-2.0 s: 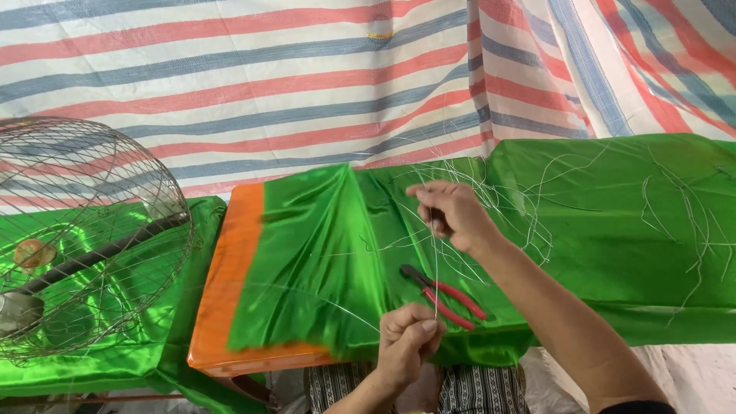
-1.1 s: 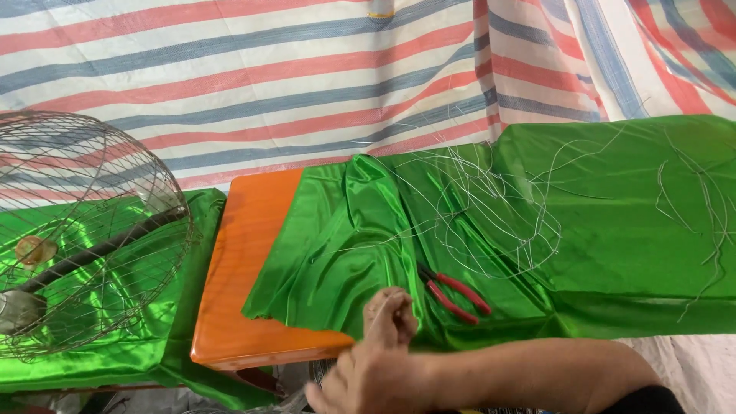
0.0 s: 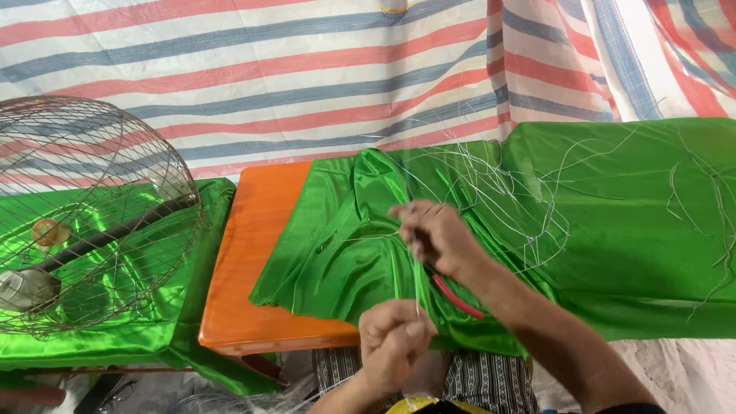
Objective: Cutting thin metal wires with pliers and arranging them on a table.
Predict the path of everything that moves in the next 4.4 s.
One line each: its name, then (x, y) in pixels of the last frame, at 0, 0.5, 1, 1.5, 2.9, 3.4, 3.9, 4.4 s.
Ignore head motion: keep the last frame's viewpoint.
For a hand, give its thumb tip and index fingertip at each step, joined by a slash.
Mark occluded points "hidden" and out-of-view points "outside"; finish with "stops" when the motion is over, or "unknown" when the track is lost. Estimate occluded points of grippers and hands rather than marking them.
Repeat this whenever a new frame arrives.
red-handled pliers: (451, 293) (451, 293) (451, 293) (438, 279) (480, 304) (462, 323) stops
thin metal wire: (415, 282) (398, 303) (397, 268) (458, 243) (478, 267) (469, 253) (471, 266) (459, 248)
left hand: (416, 326)/(420, 339) (400, 292)/(411, 302) (383, 283)/(397, 286) (399, 267)/(413, 271) (405, 279)/(409, 286) (415, 294)/(419, 297) (411, 301)/(414, 306) (414, 304)/(420, 305)
right hand: (407, 216)/(393, 217) (327, 347)/(289, 320) (374, 234)/(370, 210) (441, 301)/(453, 290) (511, 349)/(468, 305) (476, 368)/(435, 317) (463, 366)/(440, 343) (458, 366)/(447, 320)

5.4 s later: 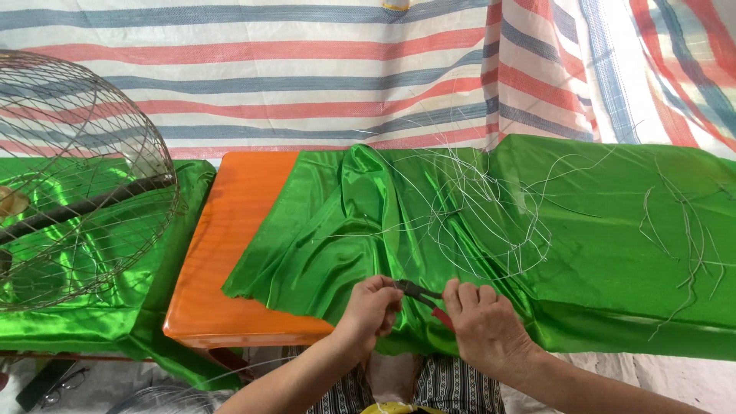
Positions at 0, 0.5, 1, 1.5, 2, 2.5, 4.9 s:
red-handled pliers: (432, 305) (457, 342) (448, 363) (439, 385) (396, 345) (393, 351) (378, 380)
thin metal wire: (437, 270) (457, 261) (462, 349) (451, 323) (428, 297) (422, 306) (381, 294)
left hand: (398, 292)/(399, 292) (405, 321)/(408, 328) (413, 390)/(407, 351) (383, 356)/(384, 324) (352, 325)/(354, 331) (356, 338)/(363, 341) (328, 358)/(341, 372)
right hand: (457, 307)/(456, 280) (452, 381)/(442, 343) unknown

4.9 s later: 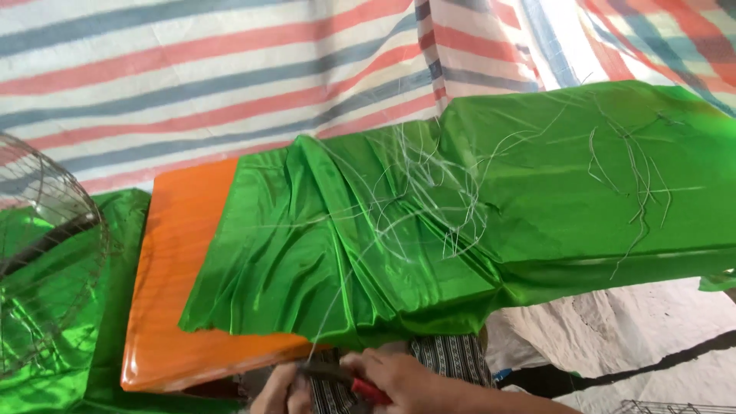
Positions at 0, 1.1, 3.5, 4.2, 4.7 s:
red-handled pliers: (351, 382) (403, 288) (415, 267) (431, 319) (445, 348)
green satin cloth: (339, 236) (326, 235) (305, 244) stops
thin metal wire: (339, 293) (341, 192) stops
thin metal wire: hidden hidden hidden (345, 306) (438, 297)
left hand: (299, 369)/(314, 380) (194, 325)/(208, 329) unknown
right hand: (357, 412)/(338, 375) (404, 317)/(404, 284) (419, 298)/(412, 266) (443, 339)/(420, 310) (454, 382)/(433, 338)

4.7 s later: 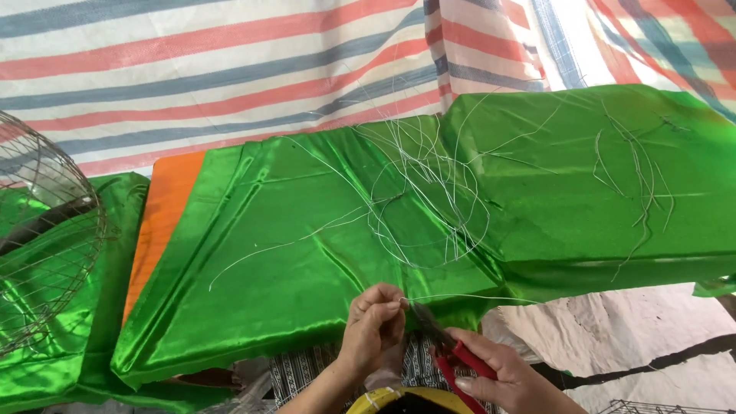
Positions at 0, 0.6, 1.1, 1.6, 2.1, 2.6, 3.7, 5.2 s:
red-handled pliers: (449, 348) (437, 346) (433, 351) (438, 347) (436, 354) (430, 373) (447, 368) (459, 318)
thin metal wire: (443, 297) (450, 300) (446, 308) (453, 297) (454, 301) (445, 314) (454, 315) (472, 308)
left hand: (397, 303)/(402, 311) (408, 315)/(415, 313) (410, 321)/(419, 311) (412, 316)/(420, 305) (412, 319)/(421, 310) (406, 339)/(418, 326) (417, 330)/(416, 334) (427, 316)/(440, 316)
right hand: (457, 382)/(435, 338) (448, 381)/(430, 334) (434, 386)/(422, 341) (436, 374)/(427, 342) (437, 379)/(431, 356) (430, 408)/(414, 365) (439, 384)/(420, 350) (465, 348)/(474, 309)

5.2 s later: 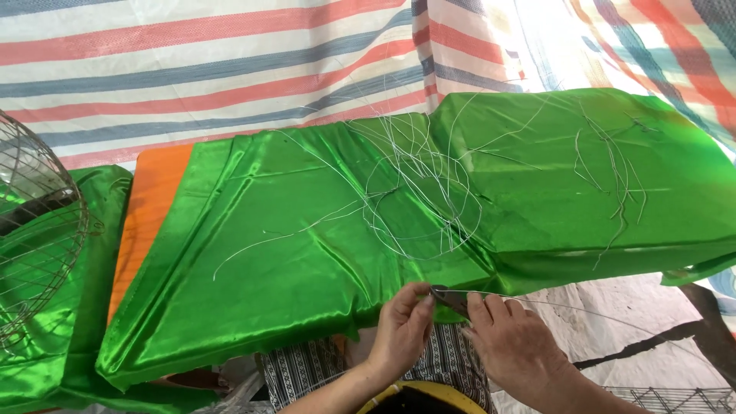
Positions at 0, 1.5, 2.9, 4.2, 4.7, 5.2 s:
red-handled pliers: (458, 304) (443, 292) (442, 292) (441, 396) (445, 369) (432, 352)
thin metal wire: (471, 292) (452, 267) (454, 278) (409, 361) (412, 327) (435, 333)
left hand: (430, 300)/(442, 301) (413, 281)/(414, 274) (405, 283)/(418, 292) (409, 364)/(419, 347) (406, 336)/(408, 330) (400, 336)/(407, 329)
right hand: (465, 332)/(472, 294) (448, 320)/(448, 270) (441, 314)/(442, 288) (467, 401)/outside (441, 380)/(419, 378) (428, 363)/(429, 350)

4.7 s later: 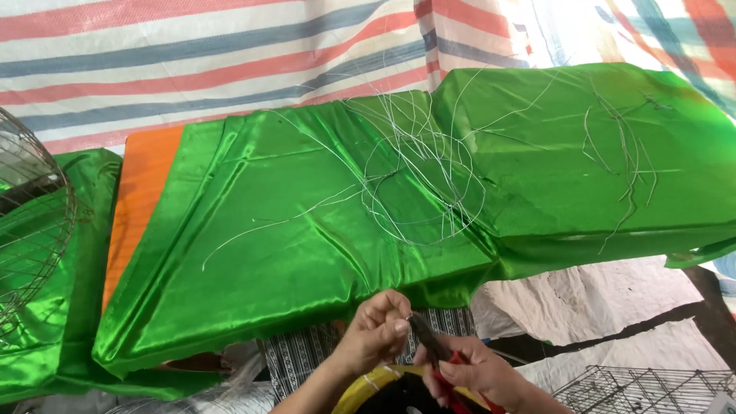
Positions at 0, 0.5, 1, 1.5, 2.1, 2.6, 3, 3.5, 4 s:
red-handled pliers: (444, 359) (432, 338) (438, 342) (459, 360) (467, 387) (460, 394) (455, 386) (432, 349) (445, 356)
thin metal wire: (411, 316) (435, 319) (433, 329) (446, 342) (453, 366) (424, 382) (419, 364) (405, 336) (408, 328)
left hand: (404, 326)/(406, 320) (398, 323)/(406, 316) (415, 337)/(413, 335) (418, 342)/(421, 351) (417, 390)/(409, 400) (420, 391)/(412, 398) (411, 366)/(414, 367) (395, 334)/(397, 336) (407, 333)/(405, 334)
right hand: (439, 369)/(418, 368) (427, 350)/(428, 336) (446, 362)/(442, 346) (448, 375)/(456, 365) (470, 410)/(455, 406) (497, 392)/(458, 410) (470, 379)/(445, 405) (419, 361)/(427, 362) (434, 361)/(423, 364)

